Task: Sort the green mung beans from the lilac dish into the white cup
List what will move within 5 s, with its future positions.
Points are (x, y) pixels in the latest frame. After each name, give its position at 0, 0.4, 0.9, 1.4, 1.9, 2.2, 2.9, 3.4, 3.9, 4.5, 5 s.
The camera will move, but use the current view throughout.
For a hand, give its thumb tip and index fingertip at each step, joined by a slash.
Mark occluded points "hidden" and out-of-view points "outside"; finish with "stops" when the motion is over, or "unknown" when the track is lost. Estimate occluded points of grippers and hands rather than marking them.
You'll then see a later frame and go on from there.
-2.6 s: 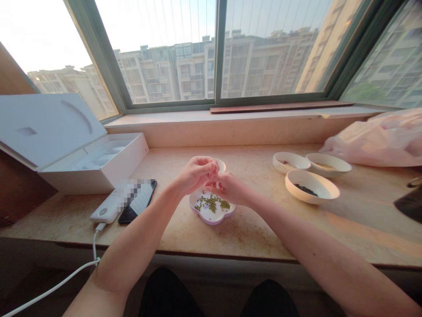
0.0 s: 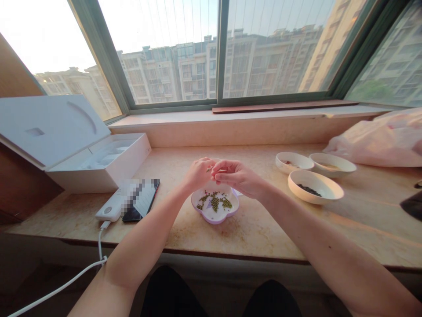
pinch of green mung beans: (214, 174) (224, 168) (228, 168) (228, 169) (228, 169) (222, 163) (220, 164) hidden hidden hidden hidden
pinch of green mung beans: hidden hidden hidden hidden hidden (220, 197) (217, 168) (218, 164) (204, 156) hidden hidden
left hand: (215, 174)/(217, 175) (221, 174)/(221, 180) (226, 190)/(224, 194) (223, 207)/(227, 200) (220, 209)/(224, 201) (218, 204)/(221, 204) (223, 171)/(225, 173) (224, 167)/(224, 167) (208, 159)/(208, 157) (205, 164)/(206, 161) (206, 165)/(207, 163)
right hand: (215, 179)/(215, 175) (227, 170)/(226, 164) (231, 172)/(231, 165) (232, 174)/(232, 167) (231, 172)/(233, 163) (224, 163)/(225, 158) (219, 164)/(217, 166) (223, 163)/(220, 163) (208, 193)/(204, 190) (214, 199)/(210, 207) (215, 197)/(207, 200)

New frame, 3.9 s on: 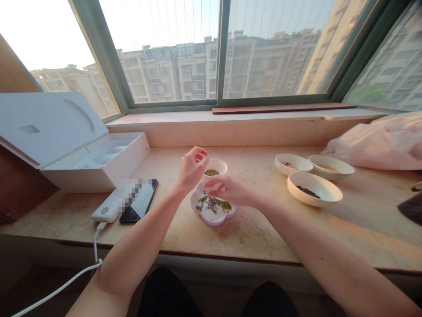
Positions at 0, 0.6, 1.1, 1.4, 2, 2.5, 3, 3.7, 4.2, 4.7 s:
pinch of green mung beans: hidden hidden (209, 196) (209, 190) (229, 172) (232, 170) (232, 170) (224, 167) (220, 164) hidden
left hand: (207, 159)/(208, 158) (204, 165)/(206, 162) (205, 165)/(206, 163) (206, 167)/(209, 165) (221, 190)/(221, 195) (218, 204)/(228, 202) (217, 197)/(222, 205) (217, 197)/(222, 205) (214, 196)/(226, 203) (232, 201)/(232, 193)
right hand: (207, 194)/(203, 191) (213, 200)/(209, 208) (214, 198)/(206, 201) (210, 196)/(207, 193) (231, 176)/(231, 169) (234, 174)/(236, 168) (233, 173)/(234, 167) (226, 169)/(227, 166) (221, 166)/(215, 167) (222, 171)/(217, 169)

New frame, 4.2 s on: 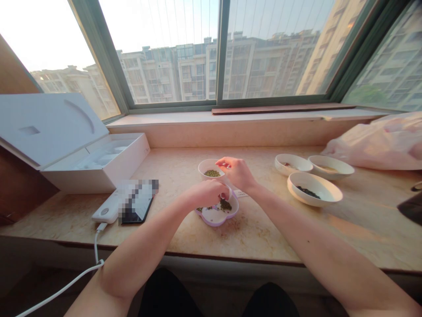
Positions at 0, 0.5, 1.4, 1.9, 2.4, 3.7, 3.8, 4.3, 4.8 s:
pinch of green mung beans: hidden (229, 187) (216, 172) (216, 171) (213, 160) hidden hidden hidden hidden
pinch of green mung beans: hidden hidden hidden hidden hidden (209, 197) (210, 195) (213, 182) (223, 174)
left hand: (214, 197)/(226, 204) (232, 202)/(233, 193) (215, 181)/(215, 166) (217, 180)/(220, 162) (216, 166)/(216, 158) (212, 169)/(215, 170) (212, 169)/(215, 169) (215, 176)/(217, 176) unknown
right hand: (221, 167)/(215, 167) (222, 171)/(217, 170) (208, 193)/(206, 196) (207, 205)/(204, 203) (207, 214)/(199, 203) (214, 198)/(208, 203) (214, 196)/(208, 200) (213, 189)/(211, 181) (225, 180)/(221, 169)

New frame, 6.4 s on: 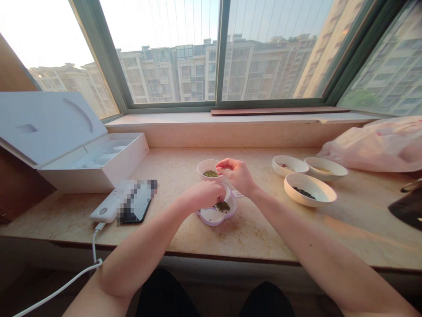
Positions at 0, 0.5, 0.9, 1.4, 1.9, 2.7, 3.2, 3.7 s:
pinch of green mung beans: hidden (222, 192) (222, 178) (218, 168) (217, 172) (206, 165) hidden hidden
left hand: (214, 200)/(215, 207) (217, 193)/(225, 199) (226, 180)/(233, 183) (221, 174)/(216, 167) (218, 175)/(213, 168) (207, 166)/(212, 167) (209, 169)/(212, 171) (209, 168)/(212, 170)
right hand: (217, 170)/(216, 168) (220, 171)/(213, 170) (222, 176)/(216, 176) (213, 178)/(213, 182) (206, 195)/(206, 195) (206, 201)/(201, 207) (208, 199)/(204, 207) (211, 196)/(206, 201)

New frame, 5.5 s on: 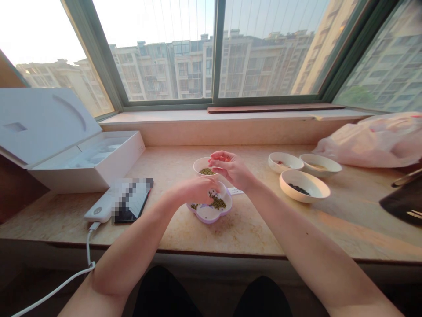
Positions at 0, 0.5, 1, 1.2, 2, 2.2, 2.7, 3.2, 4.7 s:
pinch of green mung beans: hidden hidden hidden (215, 190) (210, 163) (208, 162) (209, 163) (203, 162) hidden
right hand: (210, 163)/(211, 159) (211, 169)/(203, 171) (211, 171)/(205, 172) (212, 170)/(207, 171) (206, 179)/(204, 182) (201, 196)/(197, 195) (200, 201)/(195, 203) unknown

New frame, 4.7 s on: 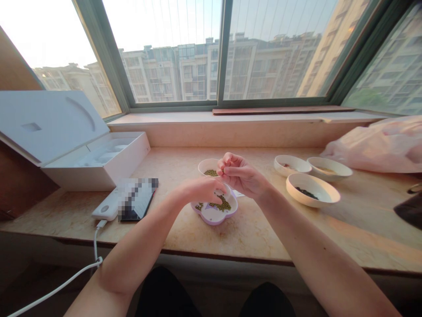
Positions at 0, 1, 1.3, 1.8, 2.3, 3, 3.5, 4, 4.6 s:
pinch of green mung beans: hidden hidden hidden (227, 194) (221, 174) (217, 167) (212, 163) hidden hidden
left hand: (221, 202)/(225, 199) (218, 200)/(224, 207) (218, 199)/(222, 206) (228, 203)/(233, 203) (224, 179)/(220, 175) (218, 167)/(213, 164) (216, 165)/(215, 162) (208, 171)/(212, 175) (207, 168)/(211, 170)
right hand: (223, 172)/(228, 167) (222, 167)/(225, 158) (214, 165)/(218, 161) (220, 170)/(214, 168) (217, 173)/(215, 174) (204, 211)/(197, 204) (204, 202)/(202, 207) unknown

